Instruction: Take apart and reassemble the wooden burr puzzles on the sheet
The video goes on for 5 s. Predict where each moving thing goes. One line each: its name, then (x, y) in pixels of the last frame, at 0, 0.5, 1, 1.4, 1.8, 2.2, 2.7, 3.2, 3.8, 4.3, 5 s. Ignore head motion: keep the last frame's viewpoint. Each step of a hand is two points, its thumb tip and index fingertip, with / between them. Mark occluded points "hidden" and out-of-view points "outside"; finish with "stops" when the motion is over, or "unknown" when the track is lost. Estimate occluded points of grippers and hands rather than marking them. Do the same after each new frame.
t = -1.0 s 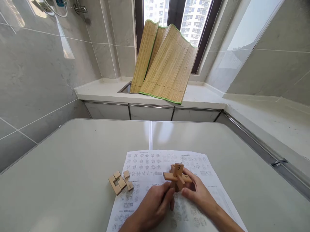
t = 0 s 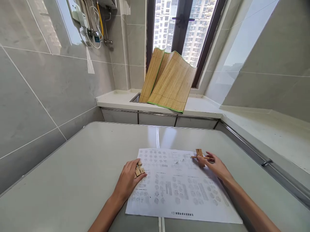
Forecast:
light notched wooden puzzle piece: (138, 171) (172, 171) (168, 168) (166, 160) (171, 161) (173, 164) (167, 158) (165, 157) (169, 162) (170, 164) (177, 178)
light notched wooden puzzle piece: (141, 169) (176, 170) (173, 169) (171, 165) (171, 165) (171, 165) (171, 165) (172, 166) (176, 167) (179, 169) (179, 177)
light notched wooden puzzle piece: hidden hidden (177, 171) (177, 161) (172, 169) (172, 168) (165, 161) (162, 160) (168, 164) (169, 166) (177, 177)
left hand: (143, 172)/(141, 160) (178, 180)/(177, 161) (171, 181)/(168, 164) (170, 171)/(165, 156) (177, 177)/(172, 159) (179, 180)/(175, 162) (172, 167)/(165, 156) (170, 164)/(162, 154) (174, 174)/(169, 157) (175, 178)/(170, 159) (180, 197)/(180, 171)
right hand: (200, 156)/(206, 152) (189, 174)/(186, 170) (178, 180)/(176, 168) (179, 166)/(178, 163) (178, 166)/(174, 165) (178, 164)/(175, 165) (176, 171)/(174, 165) (175, 174)/(172, 170) (177, 168)/(176, 170) (183, 171)/(178, 169) (180, 181)/(179, 171)

